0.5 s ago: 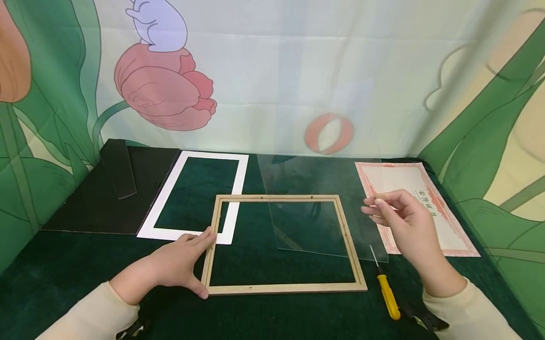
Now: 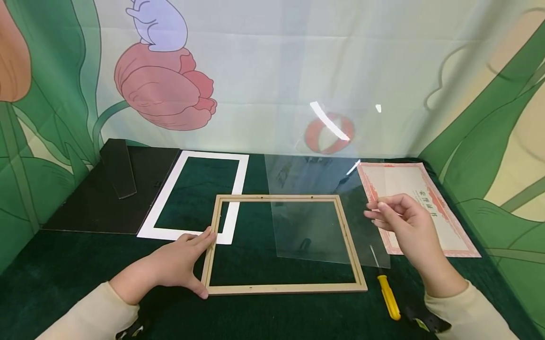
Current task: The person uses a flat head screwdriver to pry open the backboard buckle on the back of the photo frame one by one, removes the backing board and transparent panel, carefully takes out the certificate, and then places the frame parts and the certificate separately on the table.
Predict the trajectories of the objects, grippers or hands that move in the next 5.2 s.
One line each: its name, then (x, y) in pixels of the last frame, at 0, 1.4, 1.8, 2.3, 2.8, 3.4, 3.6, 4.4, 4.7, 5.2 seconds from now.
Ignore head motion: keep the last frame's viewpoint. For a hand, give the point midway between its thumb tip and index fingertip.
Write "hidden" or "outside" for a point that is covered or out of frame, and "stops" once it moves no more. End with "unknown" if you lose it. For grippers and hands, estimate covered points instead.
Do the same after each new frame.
transparent panel: (322, 189) (323, 203) (325, 201) (333, 203) (341, 205) (341, 204) (343, 203) (345, 205) (346, 206) (341, 207)
wooden photo frame: (282, 242) (282, 242) (282, 242) (282, 242) (282, 242) (280, 241) (279, 236) (271, 231) (260, 228) (220, 209)
left hand: (219, 255) (220, 255) (220, 255) (220, 254) (218, 242) (217, 240) (219, 226) (215, 223) (205, 221) (164, 212)
right hand: (369, 202) (366, 209) (368, 208) (375, 212) (379, 215) (380, 213) stops

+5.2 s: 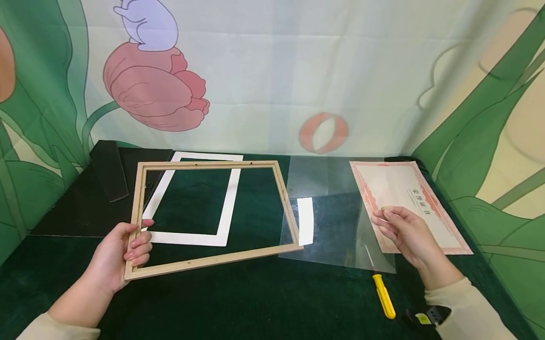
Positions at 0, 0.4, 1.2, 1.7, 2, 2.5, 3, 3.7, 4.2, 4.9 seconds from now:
transparent panel: (336, 207) (327, 210) (322, 212) (320, 211) (319, 211) (317, 210) (311, 209) stops
wooden photo frame: (213, 212) (184, 202) (181, 203) (187, 205) (193, 206) (201, 207) (206, 209) (230, 223) (253, 237) (267, 247)
left hand: (157, 215) (127, 212) (125, 212) (131, 214) (135, 214) (143, 213) (148, 215) (170, 220) (190, 227) (204, 242)
right hand: (375, 209) (366, 208) (356, 209) (355, 206) (355, 206) (351, 209) (346, 205) (339, 211) (329, 229) (332, 243)

